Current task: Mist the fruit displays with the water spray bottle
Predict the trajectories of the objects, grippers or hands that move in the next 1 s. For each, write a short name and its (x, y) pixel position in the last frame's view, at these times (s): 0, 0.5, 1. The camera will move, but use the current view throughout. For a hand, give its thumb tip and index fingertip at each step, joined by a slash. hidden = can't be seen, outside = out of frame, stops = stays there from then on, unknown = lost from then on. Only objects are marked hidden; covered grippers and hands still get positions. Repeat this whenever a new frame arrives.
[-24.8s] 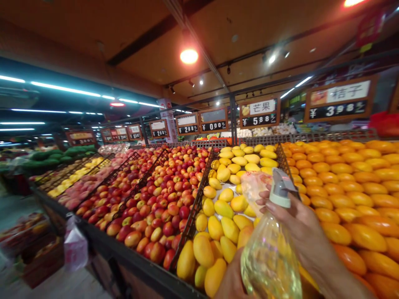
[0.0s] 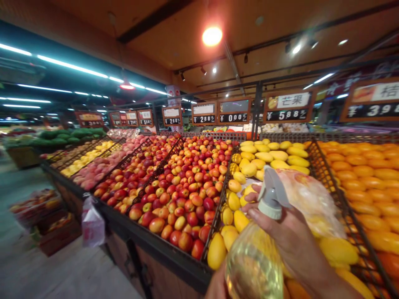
clear yellow spray bottle with gray nozzle: (258, 251) (318, 282) outside
right hand: (247, 206)/(251, 196) (322, 232)/(317, 220) outside/(383, 234)

